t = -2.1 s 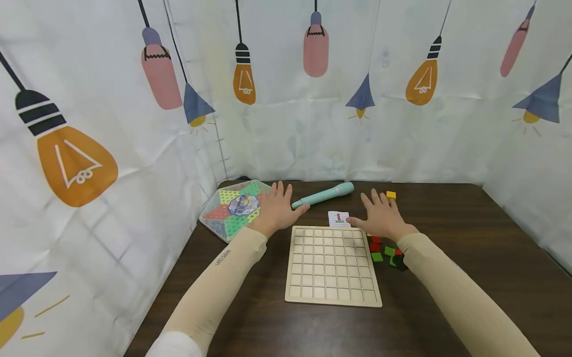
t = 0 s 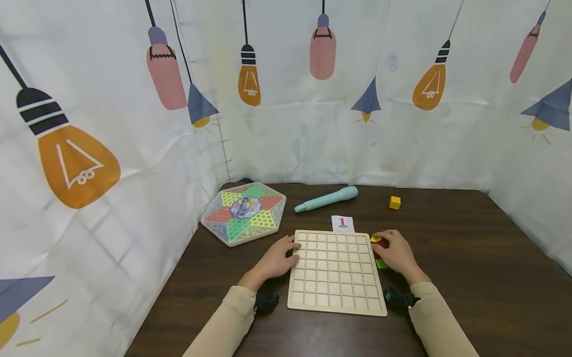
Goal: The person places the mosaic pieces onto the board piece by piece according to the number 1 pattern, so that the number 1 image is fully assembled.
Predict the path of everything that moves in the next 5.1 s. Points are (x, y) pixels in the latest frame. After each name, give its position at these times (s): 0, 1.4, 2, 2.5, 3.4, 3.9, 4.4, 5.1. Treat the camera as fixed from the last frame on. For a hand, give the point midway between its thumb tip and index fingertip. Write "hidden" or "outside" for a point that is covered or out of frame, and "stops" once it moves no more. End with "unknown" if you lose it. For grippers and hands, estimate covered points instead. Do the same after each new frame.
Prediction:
yellow triangular mosaic tile: (375, 239) (383, 240) (394, 246) (394, 244) (375, 239) (352, 240) (328, 244) (321, 244)
right hand: (366, 242) (374, 241) (389, 247) (388, 249) (369, 242) (345, 243) (320, 247) (313, 247)

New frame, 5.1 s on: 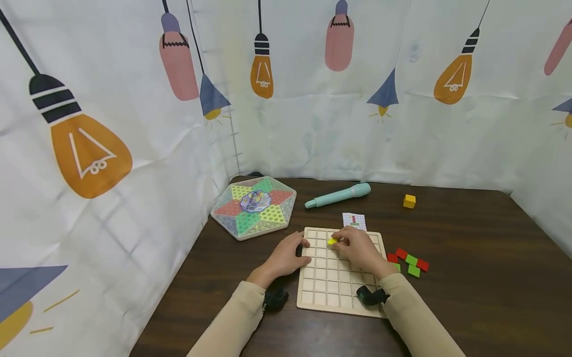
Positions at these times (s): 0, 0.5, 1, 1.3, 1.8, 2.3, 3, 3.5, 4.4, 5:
red square mosaic tile: (401, 253) (401, 253) (401, 253) (401, 253) (401, 253) (401, 253) (402, 253) (398, 242) (397, 239) (372, 231)
right hand: (323, 245) (323, 246) (324, 245) (332, 241) (376, 234) (393, 247) (393, 257) (390, 246) (391, 244) (366, 236)

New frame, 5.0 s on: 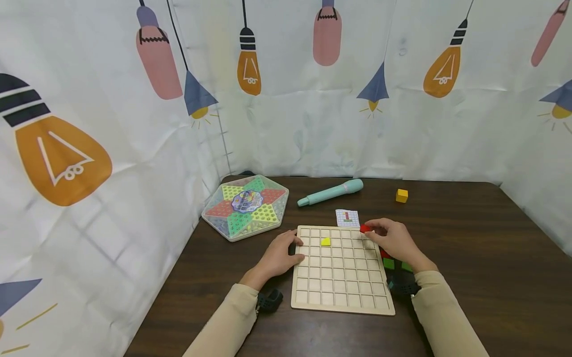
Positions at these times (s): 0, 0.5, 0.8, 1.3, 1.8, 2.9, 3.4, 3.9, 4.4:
red square mosaic tile: (366, 228) (345, 236) (342, 239) (337, 242) stops
right hand: (359, 233) (338, 241) (334, 244) (329, 245) (329, 246) (336, 241) (364, 242) (380, 250) (381, 256)

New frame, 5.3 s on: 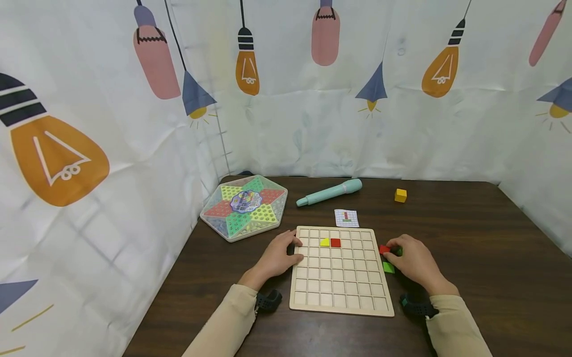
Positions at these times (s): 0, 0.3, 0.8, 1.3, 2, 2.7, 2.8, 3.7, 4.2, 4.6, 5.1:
red square mosaic tile: (384, 249) (384, 249) (384, 249) (375, 244) (350, 245) (338, 248) (337, 248) (335, 254) stops
right hand: (380, 255) (380, 253) (379, 252) (368, 250) (343, 250) (329, 252) (328, 252) (326, 258) (326, 258) (329, 255) (361, 238)

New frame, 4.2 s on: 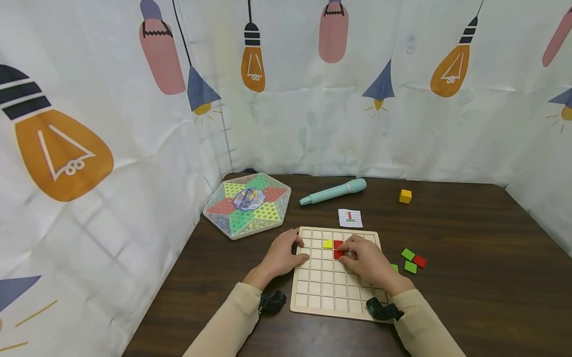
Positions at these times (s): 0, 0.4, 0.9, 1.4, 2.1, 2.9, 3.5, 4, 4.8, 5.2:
red square mosaic tile: (420, 262) (420, 262) (420, 262) (420, 262) (420, 262) (419, 254) (420, 248) (403, 236) (365, 247) (355, 248)
right hand: (330, 259) (333, 255) (365, 239) (382, 241) (417, 254) (414, 260) (415, 254) (395, 240) (356, 253) (346, 253)

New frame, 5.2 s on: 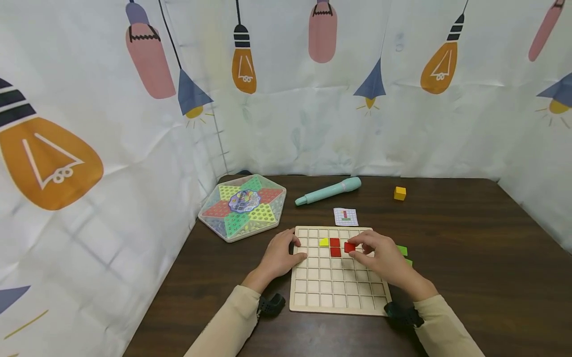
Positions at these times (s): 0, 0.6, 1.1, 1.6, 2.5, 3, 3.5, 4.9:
red square mosaic tile: (349, 247) (336, 255) (336, 260) stops
green square mosaic tile: (402, 251) (402, 251) (402, 251) (402, 251) (402, 251) hidden hidden (394, 241)
right hand: (341, 252) (326, 261) (326, 265) (327, 265) (327, 266) (354, 247) (392, 247) (387, 245)

